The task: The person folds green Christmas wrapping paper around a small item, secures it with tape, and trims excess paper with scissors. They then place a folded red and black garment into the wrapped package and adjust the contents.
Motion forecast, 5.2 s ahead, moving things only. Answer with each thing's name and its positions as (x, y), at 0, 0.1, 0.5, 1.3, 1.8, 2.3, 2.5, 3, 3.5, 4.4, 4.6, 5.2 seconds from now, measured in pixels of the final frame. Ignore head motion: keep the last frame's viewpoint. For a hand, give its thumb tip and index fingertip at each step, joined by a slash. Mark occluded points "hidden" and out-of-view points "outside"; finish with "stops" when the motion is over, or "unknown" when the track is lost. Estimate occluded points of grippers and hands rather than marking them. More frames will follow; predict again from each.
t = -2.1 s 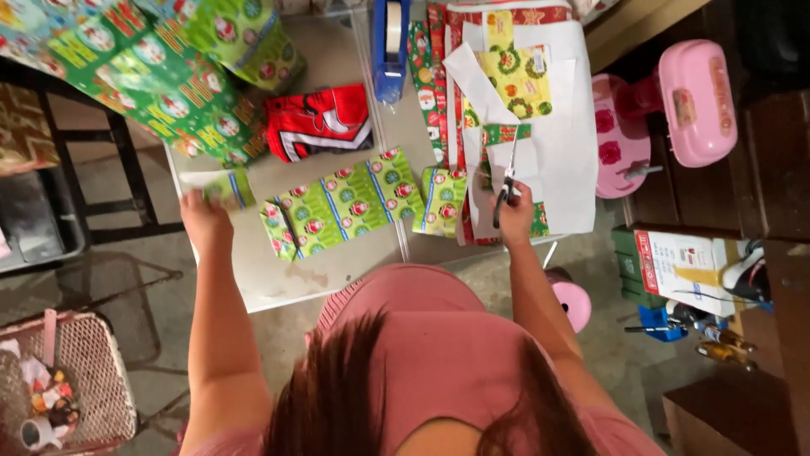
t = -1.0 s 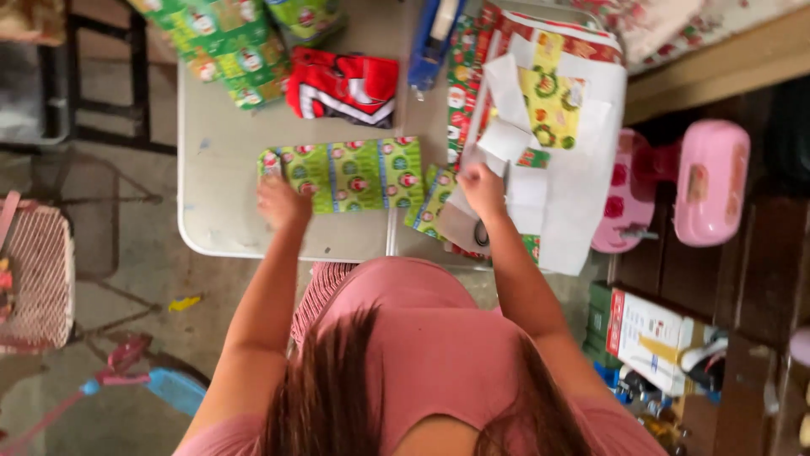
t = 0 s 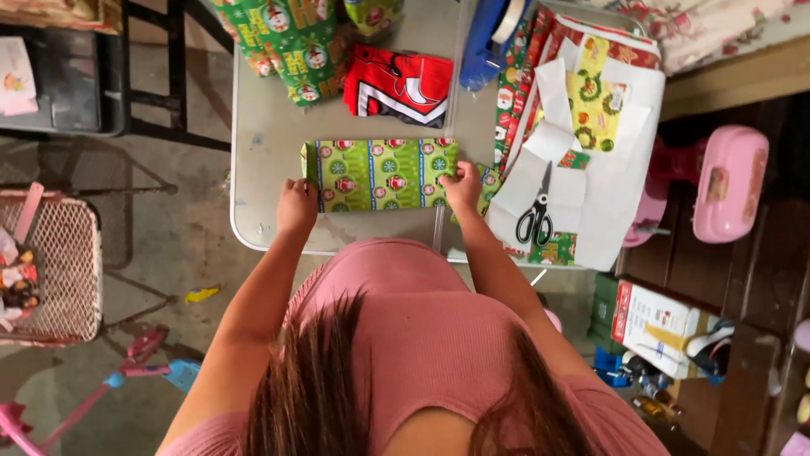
light green Christmas wrapping paper pouch: (380, 175) (379, 173) (377, 168) (335, 190) (294, 199) (309, 172) (332, 175) (341, 192) (306, 218) (372, 227) (387, 238) hidden
red and black folded garment: (399, 86) (399, 86) (399, 86) (399, 86) (393, 79) (449, 47) (464, 69) (458, 90) (435, 132) (477, 103) (481, 81) (412, 176)
left hand: (310, 184)/(306, 184) (311, 184)/(305, 182) (300, 172)/(290, 172) (353, 229)/(349, 142) (334, 225)/(311, 143) (343, 202)/(308, 117) (362, 205)/(331, 118) (371, 216)/(349, 133) (381, 208)/(386, 188) (407, 221)/(393, 203) (415, 225)/(398, 214) (381, 241)/(374, 229)
right hand: (439, 178)/(458, 163) (438, 175)/(454, 165) (442, 177)/(444, 160) (394, 144)/(379, 146) (388, 110)/(391, 42) (425, 62)/(425, 52) (446, 83)/(427, 73) (436, 94)/(438, 95) (419, 135)/(420, 134) (474, 113)/(466, 112) (450, 103)/(461, 89) (399, 177)/(406, 133)

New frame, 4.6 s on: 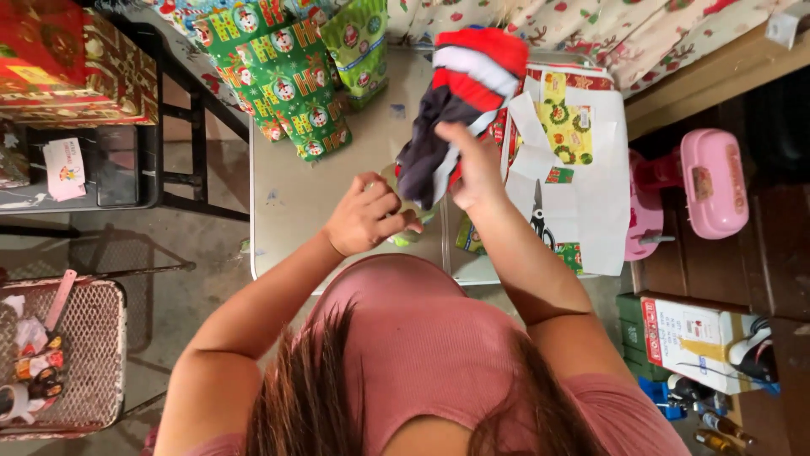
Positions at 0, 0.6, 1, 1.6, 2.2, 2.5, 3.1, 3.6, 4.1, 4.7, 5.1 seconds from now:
light green Christmas wrapping paper pouch: (402, 228) hidden hidden (361, 214) (374, 208) (343, 218) (364, 233) (378, 174) (395, 201) (382, 200) (378, 176)
red and black folded garment: (461, 114) (409, 203) (411, 218) (389, 225) (380, 220) (370, 218) (354, 217) (383, 184) (394, 190) (380, 192) hidden
left hand: (424, 223)/(408, 217) (397, 242)/(389, 237) (384, 250)/(376, 248) (378, 258)/(374, 253) (383, 253)/(381, 246) (361, 233)/(358, 195) (352, 233)/(355, 204) (355, 194)/(345, 193) (358, 217)/(354, 203) (352, 198)/(351, 201) (356, 170)/(348, 134)
right hand: (437, 125)/(444, 115) (404, 193)/(405, 155) (405, 231)/(390, 194) (408, 253)/(387, 218) (402, 249)/(404, 217) (394, 216)/(399, 212) (374, 216)/(375, 217) (417, 192)/(426, 199) (418, 192)/(428, 193) (418, 199)/(425, 200) (420, 165)/(425, 161)

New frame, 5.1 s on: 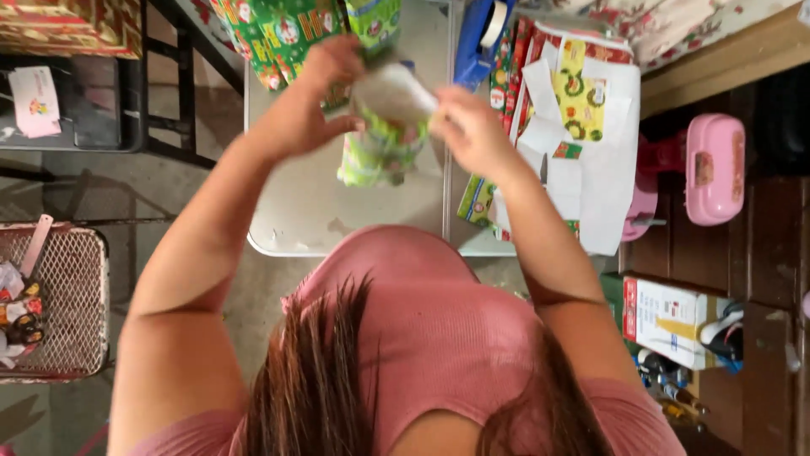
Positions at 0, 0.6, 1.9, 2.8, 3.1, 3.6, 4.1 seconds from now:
light green Christmas wrapping paper pouch: (386, 130) (477, 36) (492, 43) (433, 111) (395, 93) (417, 124) (378, 142)
left hand: (362, 122)/(356, 81) (433, 117)/(439, 110) (358, 98)/(376, 84) (433, 191)/(376, 97) (357, 144)/(344, 119) (369, 134)/(358, 107) (378, 128)/(367, 92)
right hand: (432, 122)/(437, 119) outside outside (458, 79)/(457, 89) (465, 102)/(458, 108) (431, 80)/(447, 96) (392, 125)/(373, 102)

